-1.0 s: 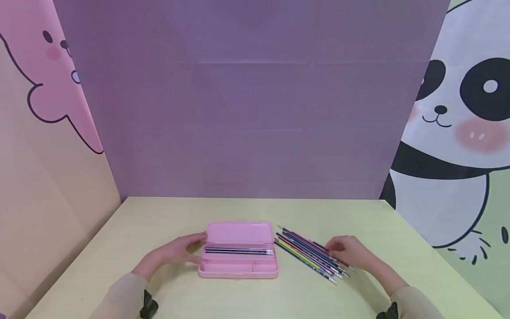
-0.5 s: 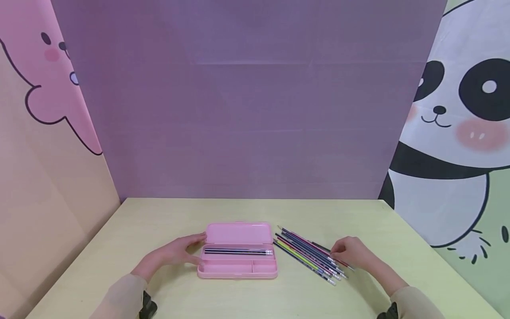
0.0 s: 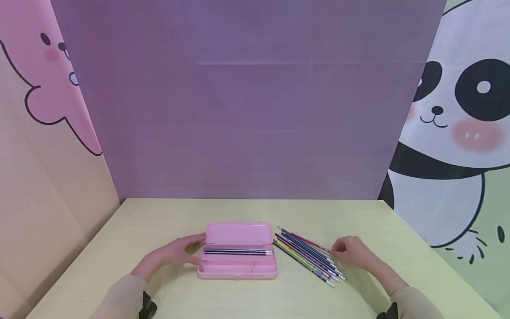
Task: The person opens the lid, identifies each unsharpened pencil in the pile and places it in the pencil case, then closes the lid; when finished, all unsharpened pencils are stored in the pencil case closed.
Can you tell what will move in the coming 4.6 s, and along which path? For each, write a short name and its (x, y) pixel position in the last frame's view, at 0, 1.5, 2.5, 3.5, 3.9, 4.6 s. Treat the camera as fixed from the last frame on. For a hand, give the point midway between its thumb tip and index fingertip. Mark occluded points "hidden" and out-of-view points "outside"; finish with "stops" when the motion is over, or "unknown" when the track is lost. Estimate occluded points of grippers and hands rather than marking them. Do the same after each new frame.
red striped pencil: (318, 245) (304, 239) (290, 231) (248, 246) (241, 252) (237, 256)
right hand: (338, 251) (326, 240) (314, 235) (274, 243) (267, 247) (263, 252)

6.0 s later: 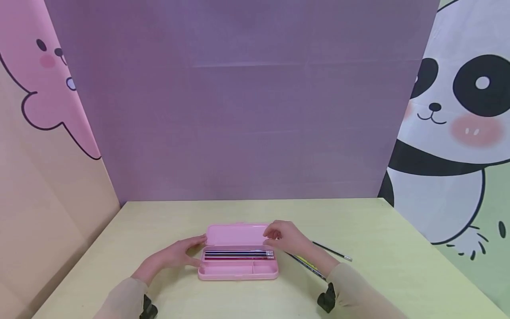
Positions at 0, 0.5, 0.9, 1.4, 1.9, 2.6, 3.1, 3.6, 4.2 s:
dark blue striped pencil: hidden hidden hidden hidden hidden (311, 252) (310, 249) (310, 247) (305, 242)
right hand: (273, 237) (289, 231) (305, 233) (315, 241) (321, 247) (325, 252) (326, 254) (330, 253) (329, 243)

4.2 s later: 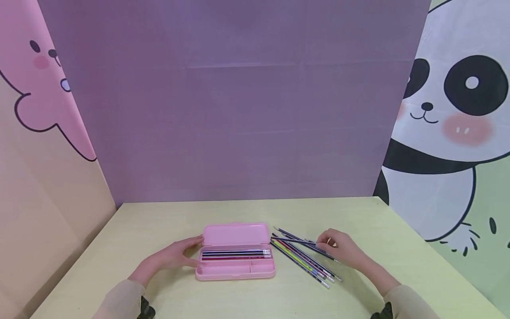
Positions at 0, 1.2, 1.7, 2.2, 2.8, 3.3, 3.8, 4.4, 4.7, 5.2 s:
dark blue striped pencil: (301, 241) (286, 241) (271, 242) (253, 245) (238, 248) (236, 252) stops
right hand: (325, 241) (308, 241) (295, 241) (279, 242) (265, 243) (261, 248) (264, 250) (265, 250) (267, 251) (270, 244)

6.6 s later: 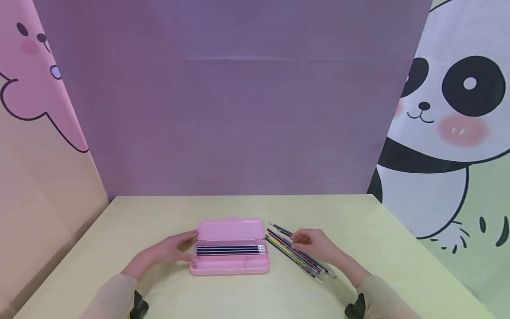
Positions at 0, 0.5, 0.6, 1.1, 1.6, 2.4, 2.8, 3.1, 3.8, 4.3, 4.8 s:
dark blue striped pencil: (300, 253) (300, 253) (300, 253) (300, 252) (299, 251) (297, 247) (291, 233) (290, 234) (285, 234) (274, 234) (260, 236)
right hand: (301, 240) (306, 247) (307, 248) (310, 251) (312, 252) (317, 252) (317, 243) (317, 240) (310, 238) (299, 238) (286, 235)

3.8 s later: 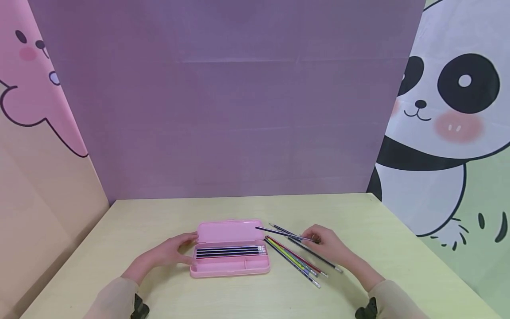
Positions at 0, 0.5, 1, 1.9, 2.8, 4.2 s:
dark blue striped pencil: (285, 234) (274, 235) (260, 237) (234, 245) (228, 250) (229, 251)
right hand: (310, 237) (299, 238) (285, 236) (262, 240) (256, 245) (282, 240)

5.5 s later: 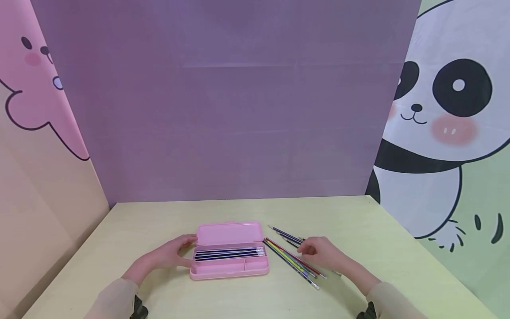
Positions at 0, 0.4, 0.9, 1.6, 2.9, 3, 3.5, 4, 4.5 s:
red striped pencil: (296, 256) (296, 256) (298, 255) (298, 256) (286, 238) (282, 238) (265, 238) (248, 242) (237, 244)
right hand: (307, 252) (310, 255) (313, 257) (316, 260) (309, 239) (306, 239) (290, 240) (274, 240) (262, 240)

